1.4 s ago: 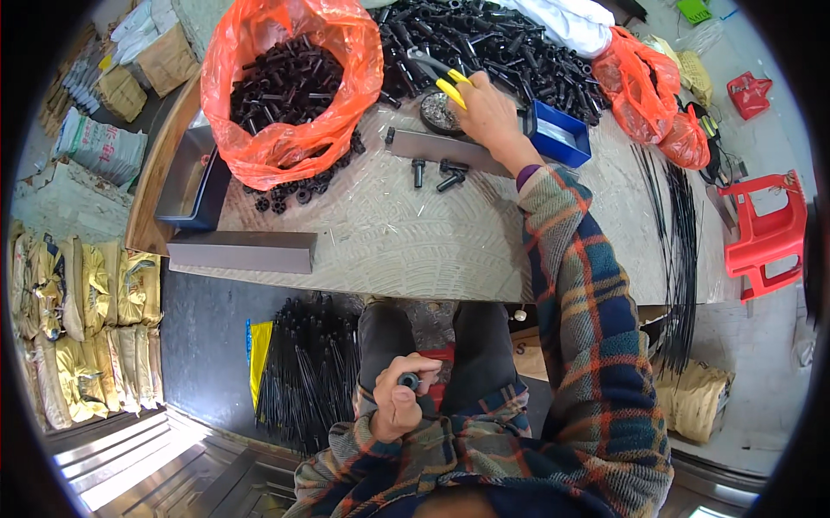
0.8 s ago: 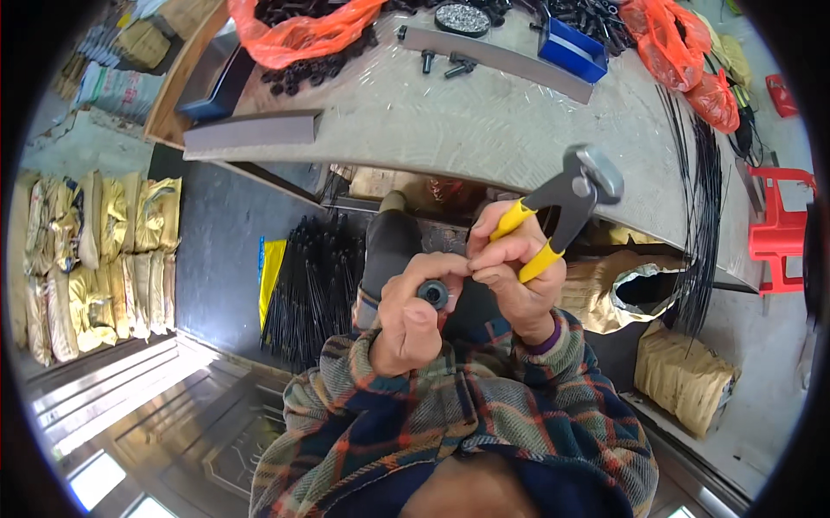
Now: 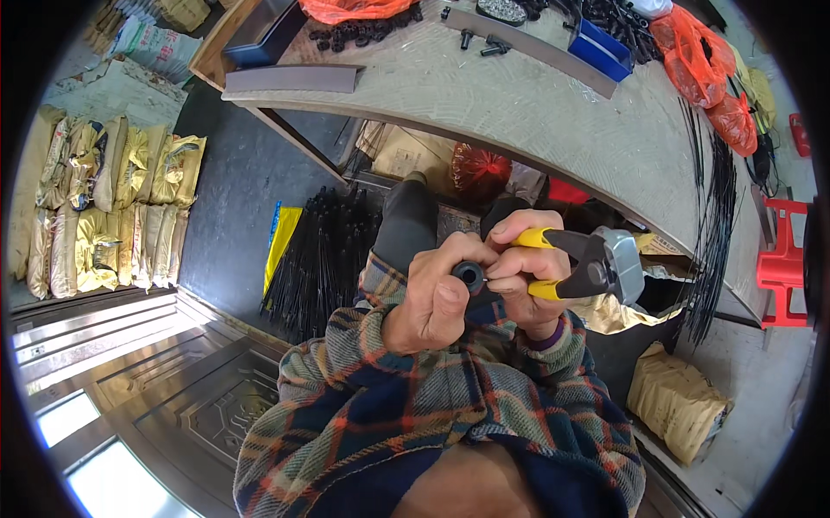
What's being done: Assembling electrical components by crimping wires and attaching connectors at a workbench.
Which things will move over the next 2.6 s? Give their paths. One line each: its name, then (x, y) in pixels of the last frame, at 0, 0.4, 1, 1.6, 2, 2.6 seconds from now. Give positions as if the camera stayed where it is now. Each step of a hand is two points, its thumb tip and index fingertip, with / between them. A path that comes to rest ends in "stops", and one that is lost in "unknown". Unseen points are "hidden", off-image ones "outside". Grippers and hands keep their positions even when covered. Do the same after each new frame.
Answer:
yellow-handled end-cutting pliers: (584, 263) (588, 259) (548, 259) (511, 249) (499, 242) (497, 245)
black tubular plastic connector assembly: (468, 277) (466, 275) (453, 272) (413, 232) (434, 237) (446, 230)
small metal pin: (488, 278) (487, 278) (472, 274) (430, 237) (450, 241) hidden
left hand: (452, 285)/(489, 256) (450, 284)/(489, 256) (443, 283)/(477, 249) (387, 236)/(447, 227) (418, 248)/(460, 228) (445, 236)/(469, 201)
right hand: (477, 293)/(479, 271) (480, 291)/(482, 275) (467, 278)/(475, 257) (537, 254)/(534, 236) (552, 239)/(536, 198) (550, 265)/(534, 237)

